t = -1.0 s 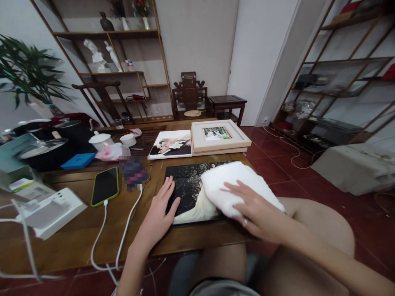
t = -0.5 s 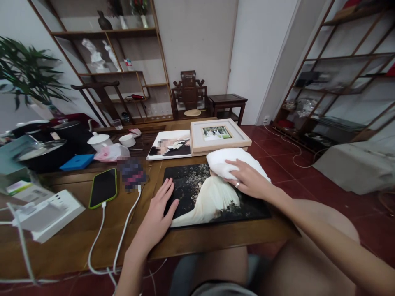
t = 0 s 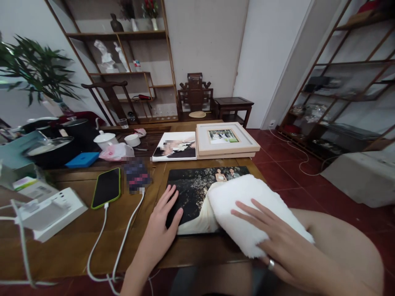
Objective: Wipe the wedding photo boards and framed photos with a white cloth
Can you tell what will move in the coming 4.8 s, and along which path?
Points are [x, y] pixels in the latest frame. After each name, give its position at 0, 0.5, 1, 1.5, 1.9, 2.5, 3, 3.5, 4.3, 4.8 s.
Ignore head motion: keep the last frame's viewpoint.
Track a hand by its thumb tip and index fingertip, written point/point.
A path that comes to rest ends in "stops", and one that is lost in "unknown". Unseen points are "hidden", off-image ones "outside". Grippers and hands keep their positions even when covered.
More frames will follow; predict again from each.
folded white cloth: [254, 212] [243, 181] [242, 177] [260, 230] [241, 171] [231, 192] [231, 218] [218, 170] [237, 176] [250, 201]
right hand: [262, 251]/[259, 257] [239, 205]/[236, 209] [239, 199]/[236, 202] [273, 269]/[273, 281] [235, 187]/[234, 189] [224, 220]/[218, 215] [224, 261]/[219, 249] [204, 190]/[201, 186] [221, 192]/[216, 189] [242, 228]/[235, 229]

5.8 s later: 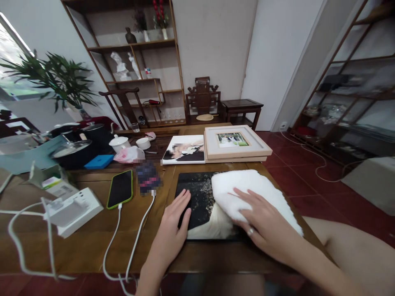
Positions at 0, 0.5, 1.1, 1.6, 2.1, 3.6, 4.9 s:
folded white cloth: [251, 200] [202, 176] [260, 221] [263, 178] [278, 238] [246, 181] [230, 194]
right hand: [239, 220]/[233, 221] [188, 194]/[186, 189] [256, 256]/[254, 262] [248, 189]/[247, 189] [291, 287]/[288, 293] [234, 201]/[231, 199] [210, 225]/[211, 220]

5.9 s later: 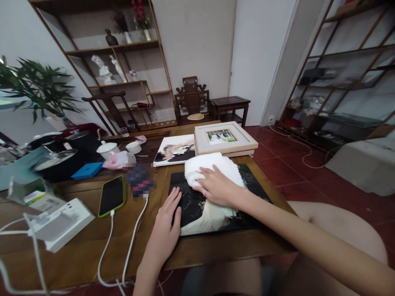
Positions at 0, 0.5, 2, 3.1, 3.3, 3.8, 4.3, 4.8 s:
folded white cloth: [213, 172] [222, 217] [206, 175] [244, 169] [252, 177] [255, 211] [239, 171] [248, 221]
right hand: [195, 189]/[196, 186] [207, 261]/[206, 253] [190, 193]/[191, 191] [233, 182]/[233, 184] [241, 193]/[243, 196] [251, 255]/[254, 253] [236, 192]/[231, 189] [262, 266]/[250, 264]

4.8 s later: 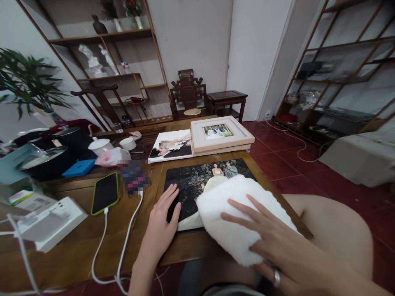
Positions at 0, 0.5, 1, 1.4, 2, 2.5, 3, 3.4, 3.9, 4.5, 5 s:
folded white cloth: [243, 215] [235, 160] [250, 197] [240, 191] [232, 173] [229, 210] [222, 165] [226, 209] [217, 173] [222, 199] [221, 188]
right hand: [256, 258]/[244, 257] [231, 173]/[226, 170] [253, 232]/[245, 231] [241, 221]/[236, 222] [223, 193]/[218, 191] [226, 257]/[219, 248] [209, 180]/[204, 175] [213, 253]/[208, 243] [206, 193]/[200, 189] [209, 238]/[204, 230] [212, 218]/[204, 212]

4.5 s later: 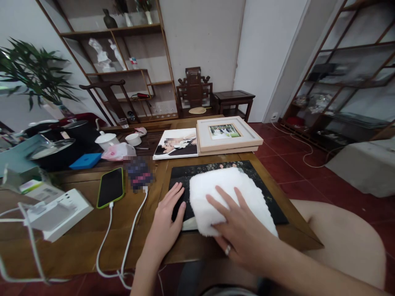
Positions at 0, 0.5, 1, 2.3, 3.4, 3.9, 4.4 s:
folded white cloth: [228, 201] [228, 190] [220, 173] [213, 216] [200, 169] [243, 165] [254, 180]
left hand: [185, 204]/[186, 189] [184, 203]/[186, 189] [184, 203]/[186, 189] [171, 202]/[176, 181] [185, 205]/[189, 191] stops
right hand: [215, 240]/[209, 231] [218, 219]/[209, 212] [207, 193]/[202, 188] [208, 268]/[202, 259] [187, 187]/[182, 183] [234, 179]/[230, 176] [246, 199]/[241, 200]

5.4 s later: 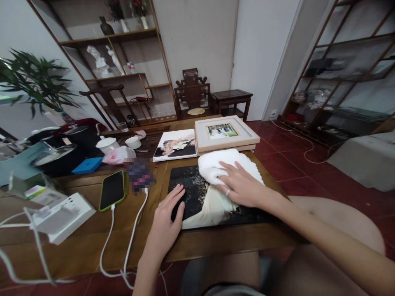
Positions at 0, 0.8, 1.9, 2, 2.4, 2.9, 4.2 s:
folded white cloth: [228, 168] [256, 219] [235, 201] [230, 214] [224, 186] [220, 169] [218, 182]
left hand: [184, 202]/[187, 191] [184, 203]/[187, 191] [185, 203]/[187, 191] [185, 203]/[188, 191] [184, 203]/[187, 190] [184, 203]/[187, 191] [177, 202]/[182, 183]
right hand: [219, 186]/[214, 183] [263, 264]/[258, 270] [230, 240]/[225, 238] [228, 260]/[225, 255] [217, 215]/[210, 211] [207, 185]/[203, 182] [207, 206]/[202, 203]

